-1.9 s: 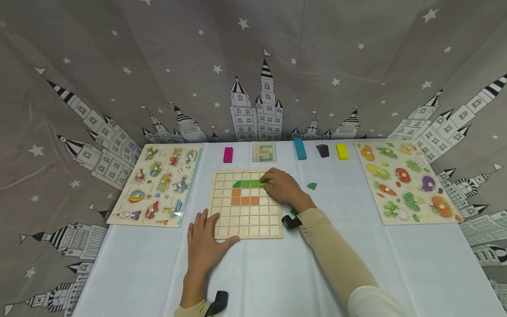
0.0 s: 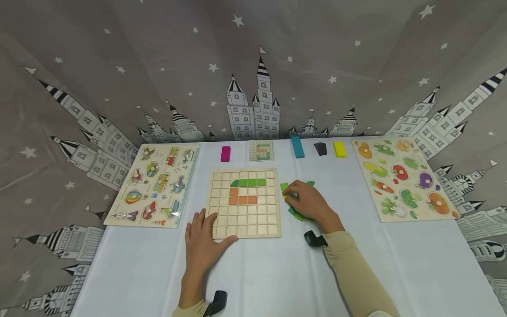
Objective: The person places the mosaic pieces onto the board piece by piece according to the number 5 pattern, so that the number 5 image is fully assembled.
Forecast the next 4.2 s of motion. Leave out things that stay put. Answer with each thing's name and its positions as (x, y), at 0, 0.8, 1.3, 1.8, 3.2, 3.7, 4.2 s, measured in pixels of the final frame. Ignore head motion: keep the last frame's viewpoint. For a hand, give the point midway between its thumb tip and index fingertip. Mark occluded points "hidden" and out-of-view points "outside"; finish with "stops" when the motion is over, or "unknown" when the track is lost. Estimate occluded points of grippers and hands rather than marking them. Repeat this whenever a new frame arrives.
yellow quarter-circle tile: hidden (298, 184) (300, 184) (300, 185) (261, 198) stops
right hand: (275, 197) (289, 182) (288, 184) (287, 185) (249, 198) stops

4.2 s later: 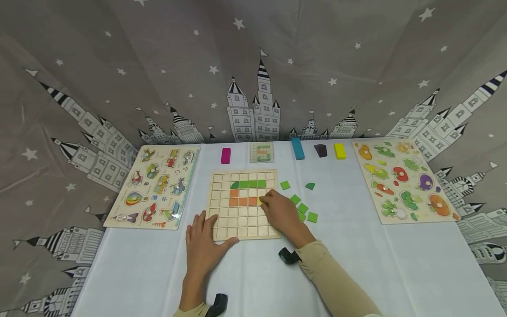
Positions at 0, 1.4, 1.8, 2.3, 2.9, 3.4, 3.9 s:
light green square tile: (313, 217) (311, 215) (299, 215) (271, 212) (261, 211) stops
right hand: (251, 202) (299, 216) (286, 215) (260, 213) (249, 212) stops

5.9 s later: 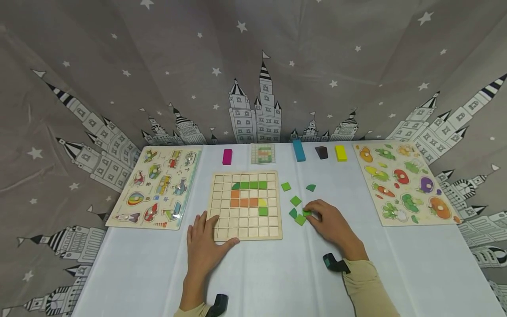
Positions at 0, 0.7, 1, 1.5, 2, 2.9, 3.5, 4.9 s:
light green square tile: (306, 213) (288, 214) (269, 220) (262, 221) stops
right hand: (295, 213) (276, 214) (258, 221) (251, 223) (251, 223) (268, 216) (301, 186) (303, 187)

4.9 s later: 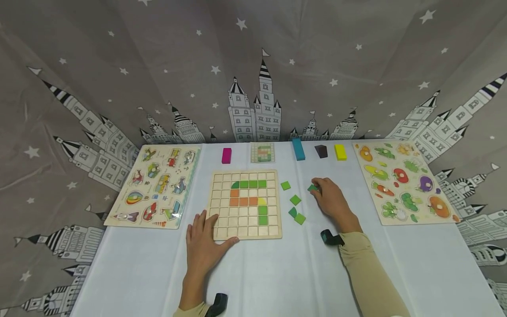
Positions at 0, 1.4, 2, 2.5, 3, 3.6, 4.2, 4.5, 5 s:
dark green quarter-circle tile: (312, 188) (266, 230) stops
light green square tile: (299, 218) (299, 218) (299, 218) (299, 218) (300, 218) (300, 218) (275, 227) (259, 232) (251, 231)
right hand: (302, 186) (253, 229) (250, 231) (250, 231) (274, 220) (289, 219) (265, 227) (248, 232) (241, 233)

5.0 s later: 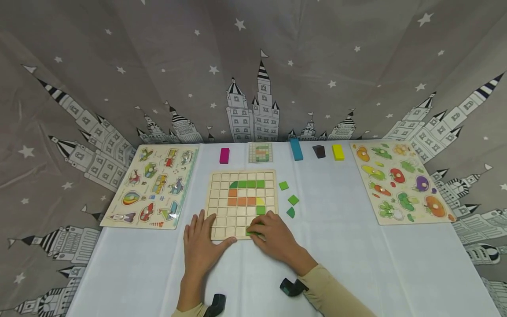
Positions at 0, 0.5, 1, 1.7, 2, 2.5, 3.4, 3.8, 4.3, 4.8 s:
light green square tile: (293, 200) (293, 200) (293, 200) (298, 204) (297, 204) (283, 210) (239, 232) stops
right hand: (239, 233) (240, 233) (260, 221) (288, 203) (287, 203) (273, 210) (230, 233) (231, 233) (268, 217) (281, 211)

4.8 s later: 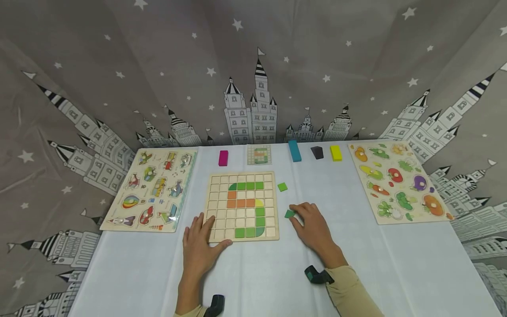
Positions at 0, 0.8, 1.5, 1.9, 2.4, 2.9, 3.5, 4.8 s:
dark green quarter-circle tile: (289, 214) (288, 216) (266, 221) (230, 234) stops
right hand: (280, 212) (278, 213) (254, 222) (219, 233) (218, 233) (218, 233) (221, 232) (273, 188)

